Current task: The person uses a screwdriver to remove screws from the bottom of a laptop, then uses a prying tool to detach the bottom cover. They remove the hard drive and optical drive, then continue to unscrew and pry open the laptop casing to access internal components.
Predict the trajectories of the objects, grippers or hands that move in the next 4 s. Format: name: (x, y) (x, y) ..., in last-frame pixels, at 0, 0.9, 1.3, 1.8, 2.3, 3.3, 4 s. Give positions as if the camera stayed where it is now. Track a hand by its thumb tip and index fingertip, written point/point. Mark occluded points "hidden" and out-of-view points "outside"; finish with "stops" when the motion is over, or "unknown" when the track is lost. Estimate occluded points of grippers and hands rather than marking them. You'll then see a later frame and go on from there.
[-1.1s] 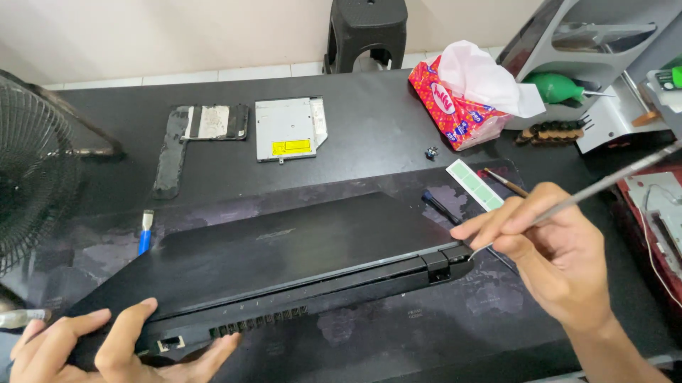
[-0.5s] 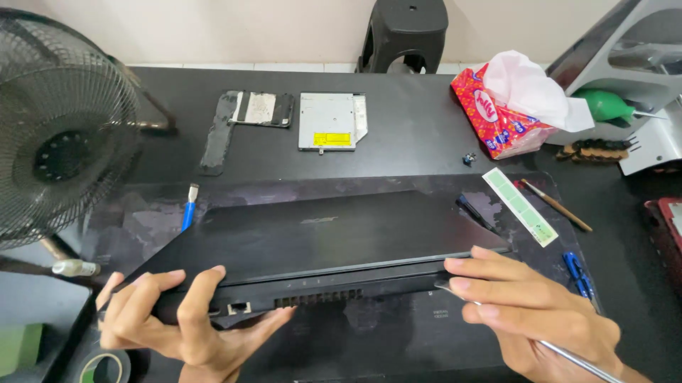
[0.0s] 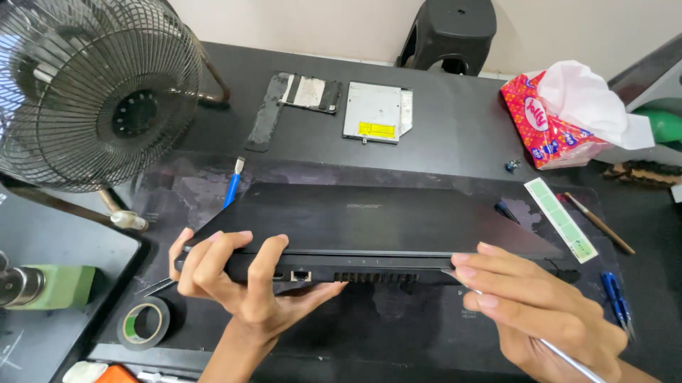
black laptop: (368, 236) (364, 246) (356, 260) (350, 265) (370, 255) (370, 199) (355, 180)
metal prying tool: (538, 340) (434, 339) (371, 349) (397, 294) (345, 377) (628, 276) (590, 247)
left hand: (344, 278)/(279, 242) (339, 280)/(250, 259) (326, 285)/(235, 278) (328, 276)/(236, 282) (315, 283)/(241, 284) (296, 214)/(295, 186) (320, 199)/(295, 140)
right hand: (479, 291)/(490, 291) (380, 287)/(382, 287) (313, 292)/(306, 287) (293, 279)/(290, 275) (307, 325)/(306, 317) (573, 238)/(574, 228) (536, 226)/(540, 209)

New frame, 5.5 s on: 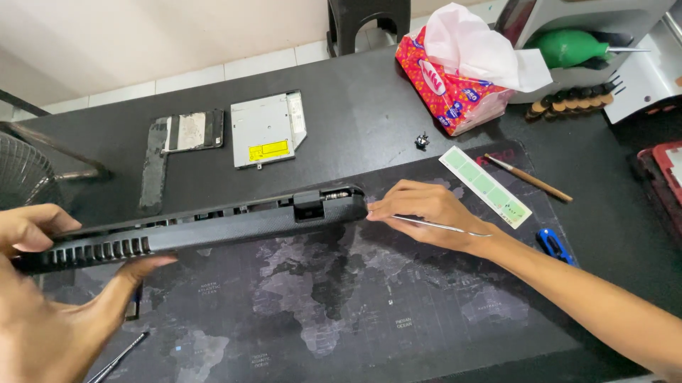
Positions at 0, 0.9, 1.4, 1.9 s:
black laptop: (170, 234) (177, 214) (200, 207) (292, 293)
metal prying tool: (428, 223) (426, 221) (426, 208) (475, 247)
left hand: (156, 258)/(51, 230) (101, 246)/outside (98, 244)/(34, 229) (149, 303)/(164, 286)
right hand: (384, 224)/(372, 215) (377, 211)/(380, 185) (374, 187)/(363, 175) (408, 224)/(391, 220)

